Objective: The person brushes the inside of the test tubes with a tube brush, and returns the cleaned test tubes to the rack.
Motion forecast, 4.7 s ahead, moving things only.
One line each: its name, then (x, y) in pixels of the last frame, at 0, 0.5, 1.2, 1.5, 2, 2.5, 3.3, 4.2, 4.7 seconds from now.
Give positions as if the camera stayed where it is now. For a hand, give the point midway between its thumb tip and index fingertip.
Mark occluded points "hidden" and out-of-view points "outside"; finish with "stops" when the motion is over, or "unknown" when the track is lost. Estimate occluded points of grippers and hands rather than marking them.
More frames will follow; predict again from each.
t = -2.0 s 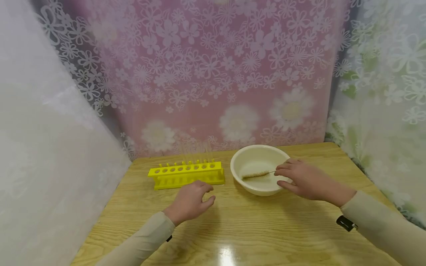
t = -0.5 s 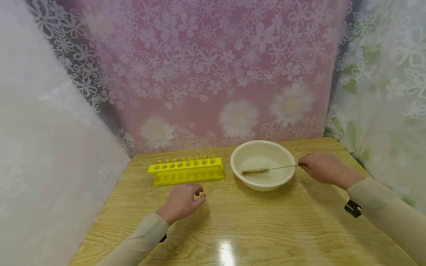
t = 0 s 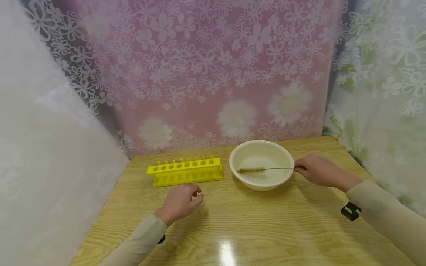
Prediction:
wire-handled tube brush: (270, 168) (270, 166) (273, 160) (276, 159) (277, 155) stops
clear glass test tube: (182, 150) (182, 150) (182, 150) (182, 150) (182, 150) (182, 150) (181, 149) (169, 141) (186, 153)
left hand: (208, 195) (206, 195) (199, 187) (188, 169) (187, 154) (192, 154) (191, 154) (182, 142) (202, 152)
right hand: (297, 171) (298, 168) (305, 163) (308, 162) (309, 159) (311, 158) (312, 158) (309, 157) (311, 153)

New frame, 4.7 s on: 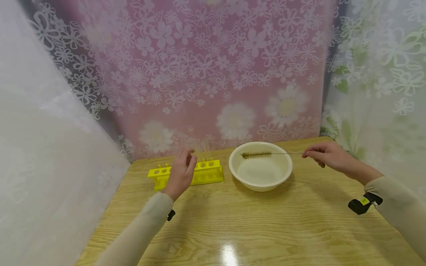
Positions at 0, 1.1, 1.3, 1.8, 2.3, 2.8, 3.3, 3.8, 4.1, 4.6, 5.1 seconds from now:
wire-handled tube brush: (275, 154) (272, 155) (272, 156) (275, 156) (273, 156) (262, 160) (252, 164) (248, 168) (241, 170) (232, 172) (231, 172)
clear glass test tube: (186, 155) (216, 173) (218, 173) (220, 172) (219, 172) (223, 174) (224, 174) stops
left hand: (201, 153) (227, 172) (230, 172) (234, 173) (233, 173) (238, 174) (240, 175) (244, 176) (246, 175) stops
right hand: (308, 153) (308, 149) (308, 150) (311, 151) (307, 151) (296, 154) (285, 157) (280, 160) (272, 161) (260, 162) (260, 162)

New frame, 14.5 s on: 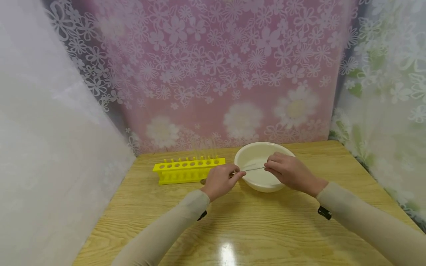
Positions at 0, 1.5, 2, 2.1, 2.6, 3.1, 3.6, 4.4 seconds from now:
wire-handled tube brush: (234, 174) (234, 173) (233, 175) (234, 176) (238, 175) (256, 171) (265, 168) (266, 166)
clear glass test tube: (229, 174) (229, 174) (228, 175) (229, 176) (231, 176) (222, 176) stops
left hand: (248, 175) (248, 177) (248, 178) (248, 179) (249, 180) (241, 179) (237, 177) (237, 177)
right hand: (270, 170) (270, 172) (268, 178) (269, 177) (274, 174) (289, 170) (300, 164) (300, 161)

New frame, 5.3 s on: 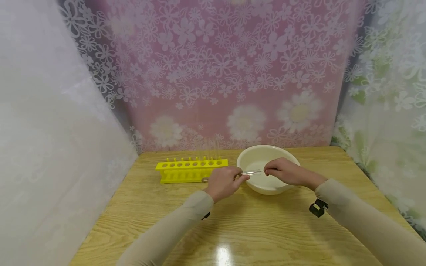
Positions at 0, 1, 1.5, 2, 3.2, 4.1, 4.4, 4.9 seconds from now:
wire-handled tube brush: (236, 175) (244, 176) (267, 168) (274, 166) (239, 177) (245, 177) (263, 172) (270, 168)
left hand: (249, 179) (253, 181) (241, 179) (241, 179) (251, 181) (254, 182) (242, 182) (243, 179)
right hand: (268, 173) (279, 174) (299, 165) (308, 162) (275, 176) (284, 175) (297, 168) (303, 164)

